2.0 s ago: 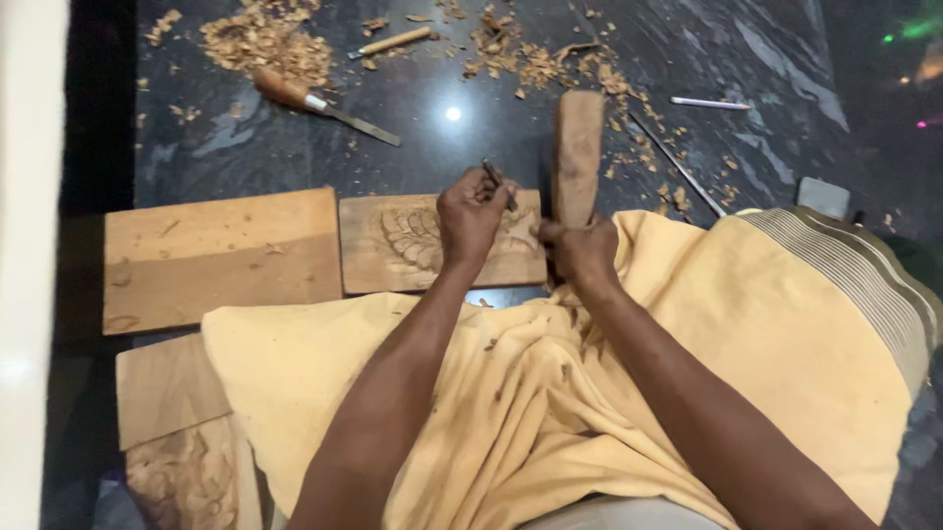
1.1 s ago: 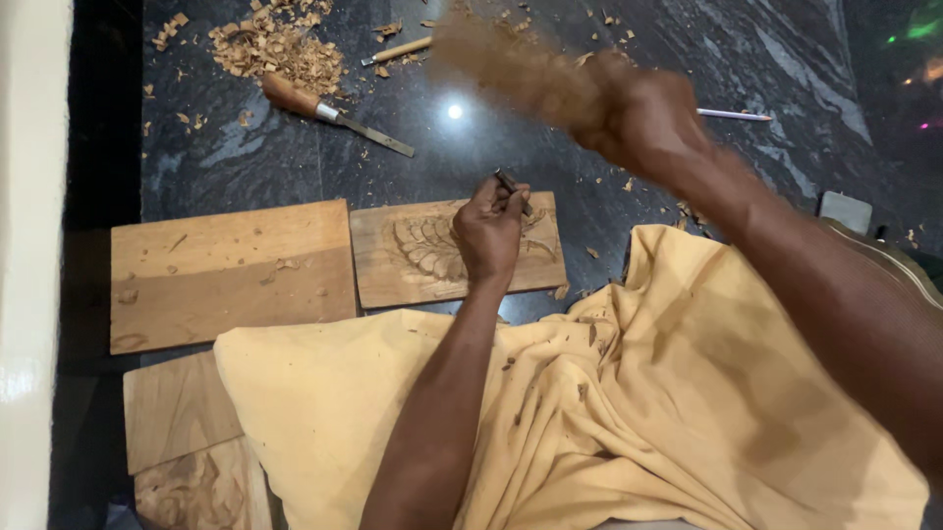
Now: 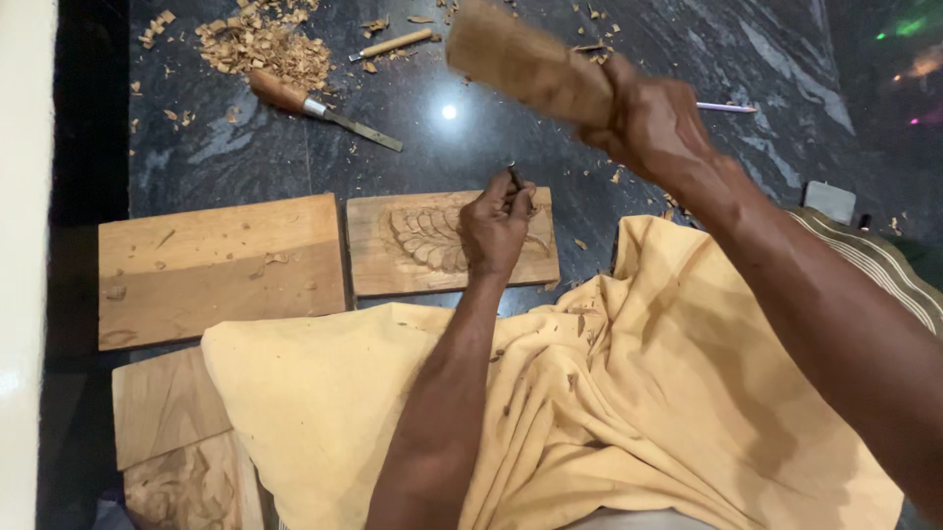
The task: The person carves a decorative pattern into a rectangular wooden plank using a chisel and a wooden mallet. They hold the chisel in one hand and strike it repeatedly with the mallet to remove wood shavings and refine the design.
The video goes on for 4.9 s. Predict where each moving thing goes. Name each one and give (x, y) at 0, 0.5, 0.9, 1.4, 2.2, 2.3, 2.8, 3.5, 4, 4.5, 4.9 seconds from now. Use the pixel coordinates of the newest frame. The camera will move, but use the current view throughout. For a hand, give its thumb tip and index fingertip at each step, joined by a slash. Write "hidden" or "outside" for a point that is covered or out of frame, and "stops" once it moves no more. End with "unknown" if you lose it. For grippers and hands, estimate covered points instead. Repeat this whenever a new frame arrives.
wooden mallet: (542, 74) (649, 63) (648, 57) (542, 87) (684, 119) (690, 115) (697, 69) (585, 128) (589, 138) (650, 98) (664, 84)
thin metal carving chisel: (516, 181) (514, 180) (518, 183) (524, 187) (515, 179) (520, 177) (529, 179) (535, 183) (533, 186) (516, 179) (522, 187)
left hand: (528, 189)/(524, 179) (519, 184)/(518, 173) (530, 185)/(525, 181) (536, 191)/(533, 180) (524, 183)/(525, 170) (527, 181)/(529, 170) (536, 187)/(541, 175) (541, 192)/(546, 178) (539, 198)/(545, 181) (525, 186)/(529, 173) (530, 195)/(535, 184)
right hand: (586, 134)/(604, 99) (641, 146)/(684, 105) (632, 135)/(676, 87) (590, 143)/(611, 111) (657, 209)/(694, 171) (659, 202)/(694, 165) (649, 134)/(692, 77) (633, 152)/(648, 123) (614, 145)/(633, 120) (640, 179)/(680, 140) (641, 164)/(686, 120)

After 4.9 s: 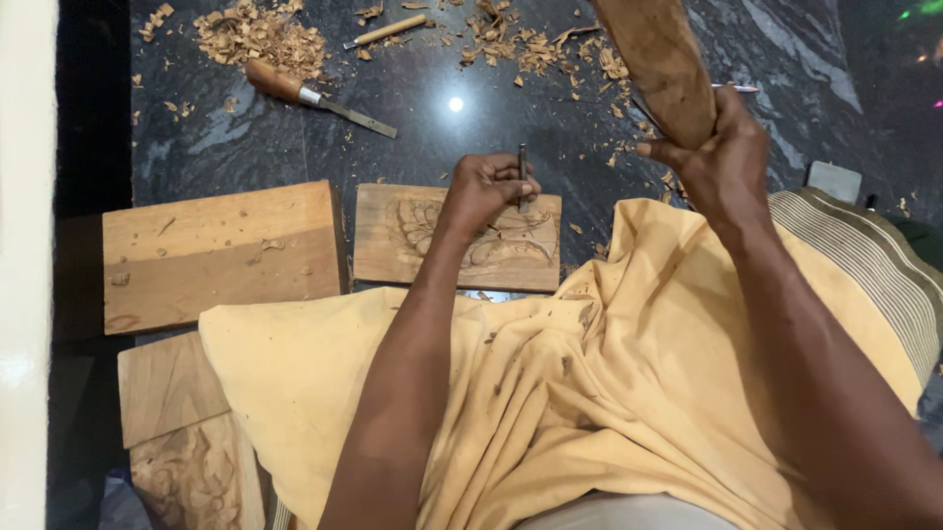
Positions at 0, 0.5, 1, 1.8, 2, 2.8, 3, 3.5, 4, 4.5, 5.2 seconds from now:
wooden mallet: (663, 66) (624, 71) (613, 86) (619, 100) (594, 133) (734, 99) (676, 103) (623, 104) (633, 108) (694, 102) (610, 121)
thin metal carving chisel: (522, 175) (526, 182) (529, 184) (533, 196) (527, 206) (522, 196) (527, 196) (527, 201) (529, 211) (510, 200) (518, 203)
left hand: (530, 183)/(534, 172) (532, 191)/(537, 180) (532, 199)/(538, 190) (535, 212)/(538, 206) (532, 221)/(535, 212) (526, 204)/(532, 194) (529, 206)/(537, 197) (529, 212)/(535, 204) (528, 228)/(533, 219) (517, 202)/(521, 192) (519, 208)/(526, 200)
right hand: (640, 149)/(686, 103) (607, 154)/(635, 107) (615, 167)/(640, 116) (608, 176)/(637, 135) (617, 193)/(640, 157) (664, 149)/(697, 132) (633, 157)/(660, 124) (605, 156)/(616, 140) (606, 198)/(633, 147) (648, 176)/(688, 135) (607, 192)/(635, 143)

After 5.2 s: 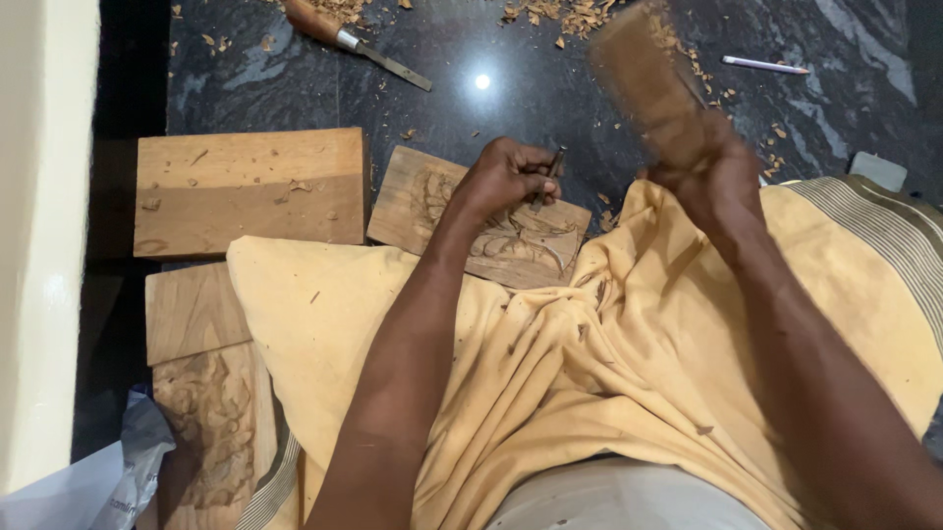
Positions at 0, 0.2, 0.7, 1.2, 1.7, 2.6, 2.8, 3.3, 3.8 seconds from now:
wooden mallet: (656, 94) (660, 90) (668, 91) (713, 88) (637, 118) (701, 99) (697, 95) (657, 97) (687, 103)
thin metal carving chisel: (551, 175) (552, 178) (550, 185) (540, 168) (557, 188) (532, 171) (543, 187) (550, 189) (536, 169)
left hand: (551, 180)/(559, 172) (553, 182)/(560, 177) (553, 192)/(562, 182) (543, 169)/(549, 154) (558, 195)/(563, 196) (540, 172)/(545, 159) (549, 189)/(556, 179) (553, 198)/(560, 189) (540, 170)/(547, 156)
right hand: (644, 170)/(678, 120) (631, 181)/(671, 122) (629, 179)/(665, 131) (668, 170)/(709, 129) (656, 164)/(674, 140) (664, 181)/(703, 139) (663, 171)/(702, 131) (651, 161)/(663, 136) (648, 185)/(678, 146)

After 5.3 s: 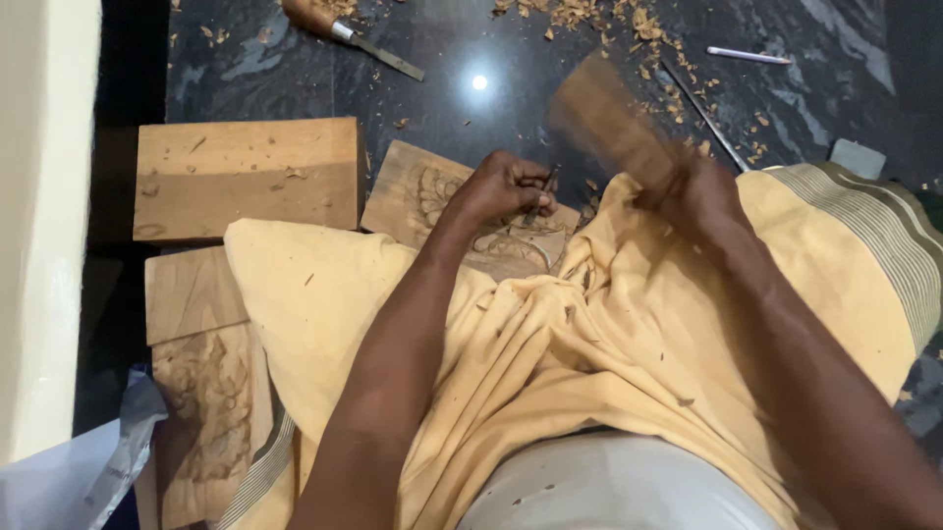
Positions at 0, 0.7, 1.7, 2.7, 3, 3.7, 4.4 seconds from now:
wooden mallet: (619, 130) (666, 105) (594, 139) (589, 139) (580, 161) (646, 112) (628, 103)
thin metal carving chisel: (545, 188) (527, 185) (534, 192) (538, 190) (533, 194) (529, 178) (542, 185)
left hand: (551, 201)/(554, 196) (532, 184)/(540, 176) (537, 198)/(548, 193) (536, 200)/(548, 193) (533, 199)/(545, 193) (532, 170)/(543, 159) (545, 187)/(556, 182)
right hand: (619, 196)/(638, 143) (638, 186)/(670, 141) (613, 207)/(629, 159) (609, 203)/(629, 153) (617, 212)/(628, 157) (629, 191)/(663, 145) (614, 183)/(644, 142)

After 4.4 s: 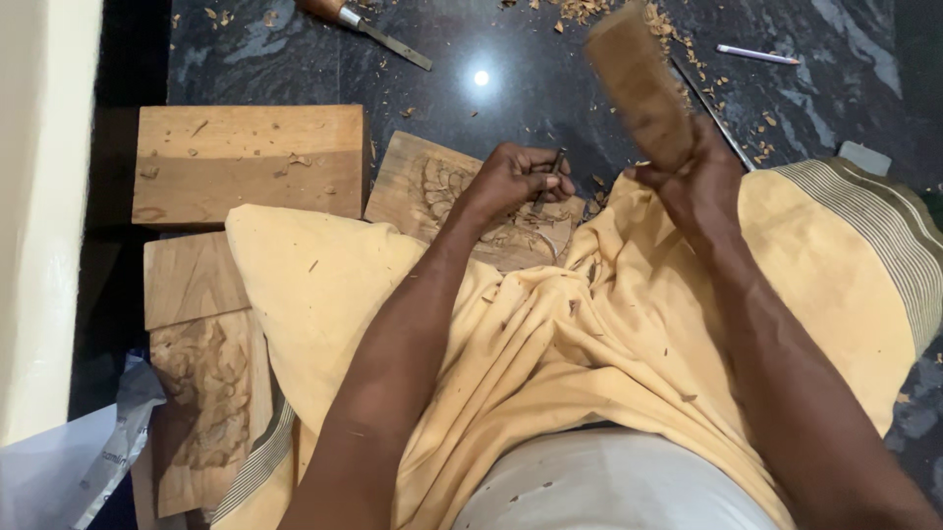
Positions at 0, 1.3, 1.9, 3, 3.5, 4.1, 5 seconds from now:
wooden mallet: (645, 91) (720, 79) (610, 142) (723, 87) (624, 137) (657, 107) (602, 116)
thin metal carving chisel: (553, 174) (551, 183) (555, 182) (556, 182) (560, 188) (573, 208) (559, 185)
left hand: (556, 176)/(566, 171) (552, 193)/(566, 177) (551, 200)/(567, 182) (565, 178)/(573, 167) (569, 189)/(577, 179) (575, 200)/(582, 191) (565, 186)/(568, 181)
right hand: (627, 174)/(660, 132) (670, 155)/(711, 111) (642, 196)/(660, 152) (673, 162)/(721, 119) (659, 188)/(679, 142) (664, 178)/(701, 138) (652, 153)/(668, 118)

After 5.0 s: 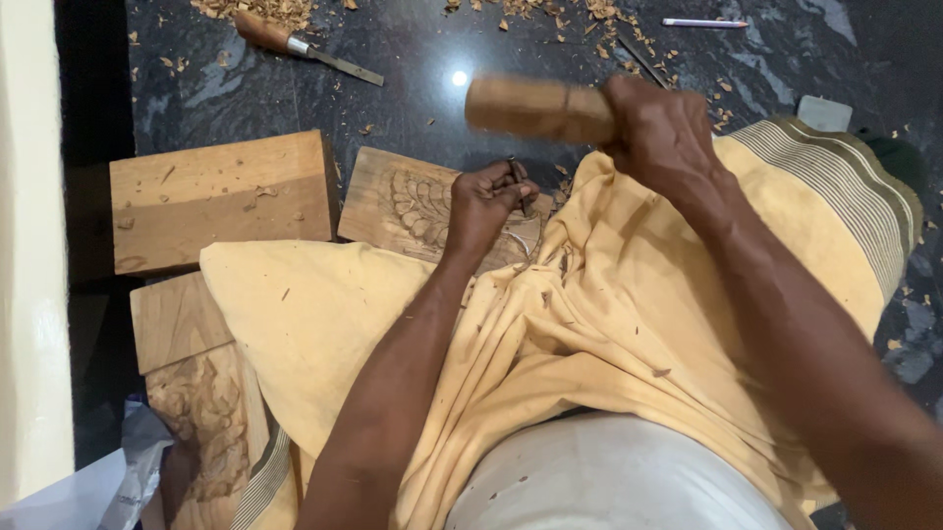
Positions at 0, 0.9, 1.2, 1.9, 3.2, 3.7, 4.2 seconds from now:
wooden mallet: (551, 112) (571, 144) (652, 59) (643, 68) (564, 140) (499, 138) (508, 109)
thin metal carving chisel: (520, 184) (531, 193) (499, 166) (529, 186) (521, 182) (308, 115) (352, 130)
wooden plank with carved leaf pattern: (443, 211) (443, 211) (443, 211) (443, 211) (443, 211) (436, 205) (440, 92)
left hand: (527, 185)/(528, 179) (537, 198)/(541, 186) (511, 164)/(514, 158) (537, 189)/(541, 185) (523, 180)/(528, 178) (301, 107)/(300, 100) (351, 121)/(342, 113)
right hand: (606, 142)/(615, 106) (619, 156)/(624, 125) (641, 137)/(681, 97) (628, 143)/(663, 103) (602, 195)/(617, 153) (509, 210)/(543, 167) (489, 169)/(511, 157)

